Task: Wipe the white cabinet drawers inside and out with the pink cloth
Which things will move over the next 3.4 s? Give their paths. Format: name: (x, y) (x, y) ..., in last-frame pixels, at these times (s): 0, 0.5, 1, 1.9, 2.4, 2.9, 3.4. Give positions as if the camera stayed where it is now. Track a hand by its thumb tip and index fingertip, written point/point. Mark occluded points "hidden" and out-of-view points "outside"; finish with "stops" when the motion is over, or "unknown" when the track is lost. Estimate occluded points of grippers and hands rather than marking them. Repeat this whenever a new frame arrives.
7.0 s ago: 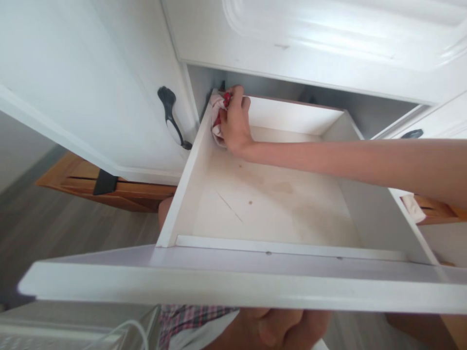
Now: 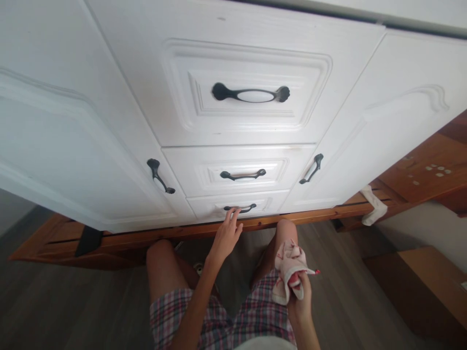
pink cloth: (290, 270) (314, 262) (274, 239) (226, 227) (211, 223) (218, 261) (241, 254)
white drawer with black handle: (240, 206) (241, 216) (237, 232) (242, 241) (248, 247) (245, 234) (245, 230)
left hand: (240, 223)/(243, 209) (239, 235)/(245, 229) (243, 267)/(249, 258) (245, 295)/(252, 279) stops
right hand: (297, 270)/(294, 272) (302, 279)/(311, 278) (276, 246)/(270, 219) unknown

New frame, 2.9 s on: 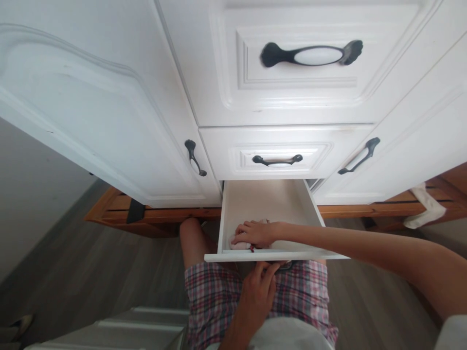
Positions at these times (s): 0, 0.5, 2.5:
pink cloth: (244, 243) (266, 240) (281, 191)
right hand: (252, 245)/(234, 244) (274, 244)/(257, 241) (289, 198)/(278, 188)

